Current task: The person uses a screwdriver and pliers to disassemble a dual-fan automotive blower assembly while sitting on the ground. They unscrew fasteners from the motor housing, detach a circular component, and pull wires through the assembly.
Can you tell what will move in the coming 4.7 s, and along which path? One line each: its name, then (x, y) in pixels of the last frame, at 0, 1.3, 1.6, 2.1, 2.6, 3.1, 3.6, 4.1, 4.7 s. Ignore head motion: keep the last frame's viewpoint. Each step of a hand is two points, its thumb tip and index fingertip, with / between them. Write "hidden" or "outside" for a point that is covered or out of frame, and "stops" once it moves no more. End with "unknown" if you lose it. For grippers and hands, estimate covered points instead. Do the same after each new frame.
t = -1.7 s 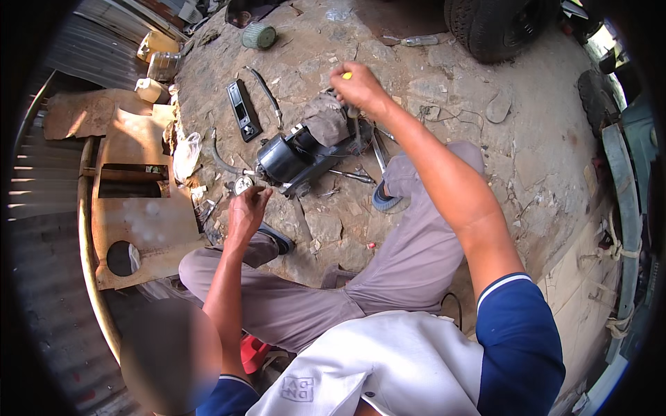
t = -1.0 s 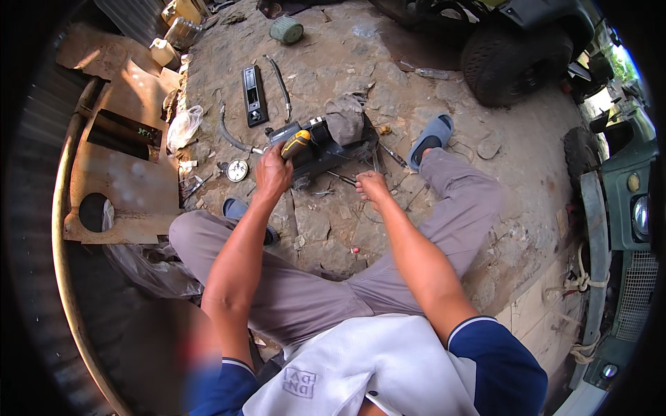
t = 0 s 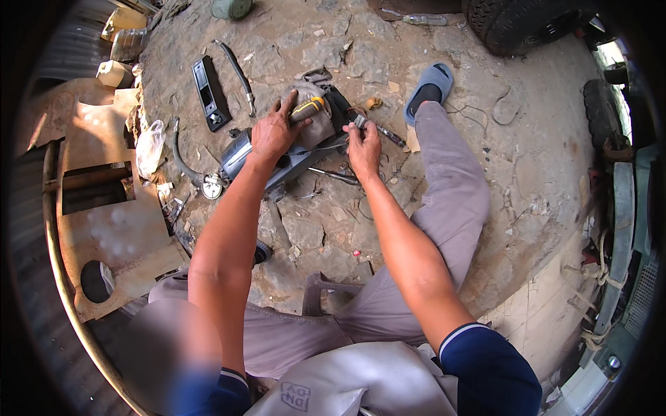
yellow and grey screwdriver: (302, 111) (287, 91) (293, 93) (296, 73) (297, 74) (295, 76) (295, 79) (294, 80) (304, 101)
grey cloth rag: (312, 116) (298, 103) (301, 104) (311, 96) (313, 102) (310, 105) (310, 109) (310, 109) (315, 123)
left hand: (309, 122)/(294, 91) (297, 100)/(277, 87) (300, 103)/(280, 100) (303, 85)/(284, 89) (309, 96)/(287, 99) (307, 94)/(291, 99) (306, 101)/(293, 102) (304, 102)/(292, 100) (316, 112)/(298, 108)
right hand: (353, 126)/(355, 132) (326, 136)/(338, 134) (328, 136)/(339, 134) (331, 143)/(341, 140) (332, 143)/(341, 142) (330, 144)/(343, 148) (331, 145)/(343, 148) (336, 148)/(340, 146) (325, 123)/(336, 132)

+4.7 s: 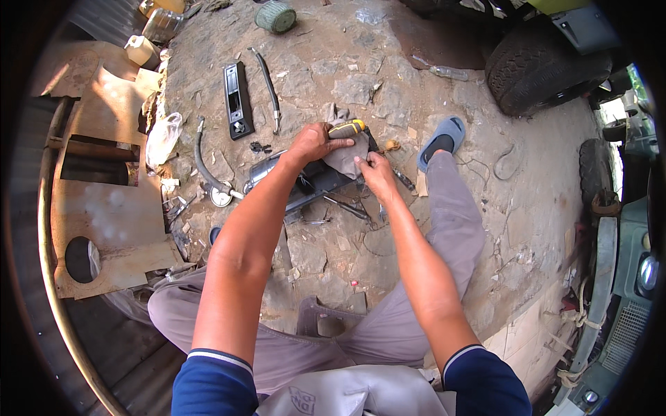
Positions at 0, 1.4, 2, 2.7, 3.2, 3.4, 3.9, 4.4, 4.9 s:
yellow and grey screwdriver: (341, 131) (332, 140) (333, 139) (331, 140) (331, 138) (332, 136) (341, 135) (314, 124) (239, 205)
grey cloth rag: (347, 154) (349, 188) (384, 186) (365, 179) (388, 148) (353, 144) (358, 158) (350, 174) (336, 210)
left hand: (352, 145)/(333, 137) (338, 151)/(331, 129) (339, 151)/(334, 130) (339, 152)/(332, 130) (337, 150)/(331, 128) (334, 148)/(329, 130) (343, 147)/(337, 126) (317, 137)/(309, 128) (253, 206)/(260, 216)
right hand: (356, 156)/(363, 167) (356, 182)/(358, 180) (396, 177)/(395, 182) (369, 182)/(372, 182) (388, 150)/(390, 149) (353, 154)/(363, 147) (358, 169)/(371, 160) (353, 172)/(354, 159) (343, 217)/(348, 206)

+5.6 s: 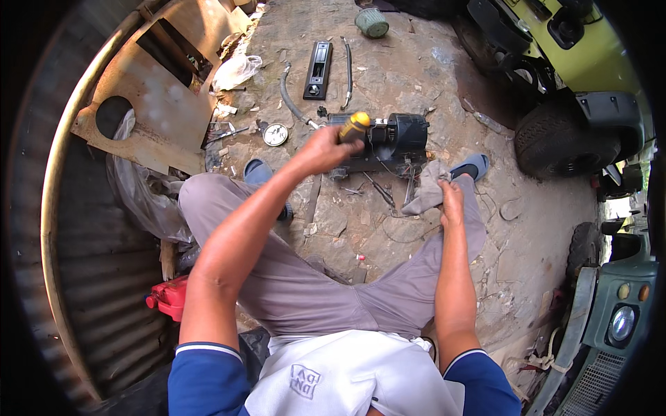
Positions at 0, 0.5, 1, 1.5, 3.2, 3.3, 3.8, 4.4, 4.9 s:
yellow and grey screwdriver: (352, 129) (252, 83) (269, 82) (285, 88) (451, 165) (458, 175) (451, 164) (451, 162) (447, 169)
grey cloth rag: (427, 189) (462, 174) (421, 161) (396, 202) (400, 225) stops
left hand: (362, 147)/(353, 141) (273, 81)/(271, 90) (288, 87)/(280, 92) (292, 98)/(275, 98) (366, 144)/(361, 141) (390, 136)/(385, 131) (415, 128)/(413, 122) (416, 126)/(414, 122) (402, 177)/(398, 171)
right hand: (440, 181)/(440, 181) (471, 168)/(471, 168) (428, 156)/(430, 152) (402, 198)/(407, 193) (454, 177)/(448, 178) (457, 182)/(452, 184) (457, 174)/(451, 177) (457, 171)/(452, 175) (453, 176)/(450, 179)

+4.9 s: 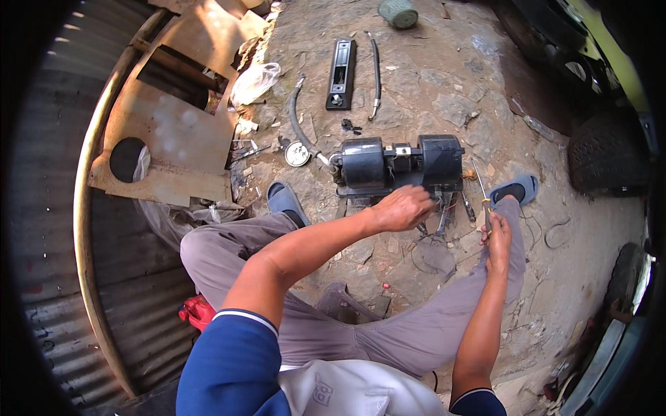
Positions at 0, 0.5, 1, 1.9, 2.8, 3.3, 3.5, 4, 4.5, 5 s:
yellow and grey screwdriver: (486, 203) (486, 206) (487, 201) (487, 203) (488, 201) (428, 246) (409, 266) (411, 264) (405, 271) (410, 277)
left hand: (428, 218)/(426, 209) (293, 177)/(291, 179) (295, 161)/(294, 162) (295, 152)/(293, 152) (285, 165)/(286, 164) (347, 179)/(351, 175) (354, 188)/(359, 186) (359, 187)/(364, 186) (358, 189)/(362, 187) (366, 198)/(369, 194)
right hand: (492, 214)/(489, 214) (493, 214)/(491, 216) (496, 209)/(494, 213) (495, 210)/(494, 213) (493, 213)/(495, 213) (440, 271)/(444, 258) (421, 288)/(424, 277) (422, 286)/(425, 274) (416, 291)/(418, 280) (416, 297)/(423, 286)

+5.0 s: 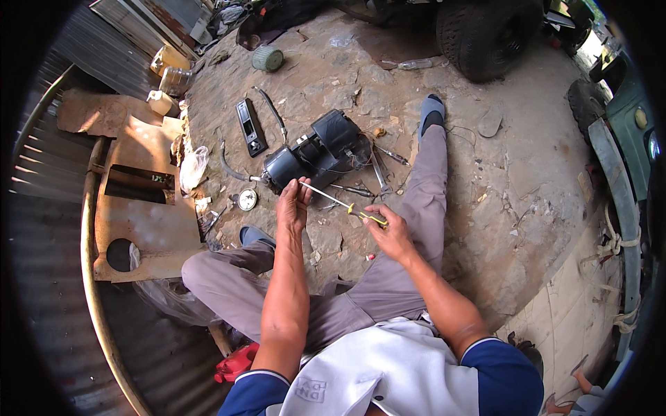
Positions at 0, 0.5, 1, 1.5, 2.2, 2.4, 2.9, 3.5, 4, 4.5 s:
yellow and grey screwdriver: (351, 209) (352, 211) (357, 207) (380, 161) (376, 158) stops
left hand: (293, 181)/(296, 180) (294, 183)/(298, 179) (310, 168)/(315, 166) (335, 123)/(334, 125) (348, 129)/(340, 114) stops
right hand: (366, 222)/(368, 212) (368, 223)/(369, 211) (368, 219)/(372, 211) (387, 172)/(389, 173) (382, 166)/(384, 169) stops

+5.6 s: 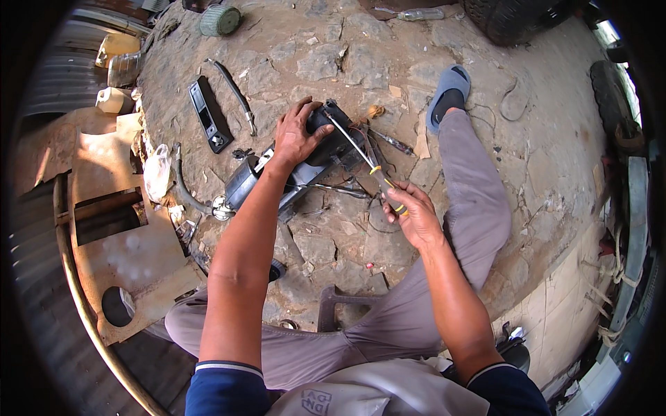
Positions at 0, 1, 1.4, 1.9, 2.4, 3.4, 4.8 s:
yellow and grey screwdriver: (376, 170) (375, 172) (373, 172) (373, 175) (384, 179) (366, 125) (334, 206)
black dual-fan blower assembly: (291, 163) (289, 164) (288, 165) (299, 162) (301, 159) (292, 165) (278, 172)
left hand: (334, 129)/(318, 104) (334, 130)/(320, 105) (333, 130)/(319, 105) (328, 121)/(332, 113) (329, 118)/(330, 115) (329, 134)/(318, 100) (185, 198)/(185, 191)
right hand: (391, 191)/(391, 186) (395, 181)/(389, 188) (392, 183)/(388, 189) (380, 189)/(385, 186) (391, 193)/(394, 194) (344, 121)/(346, 126) (315, 206)/(316, 211)

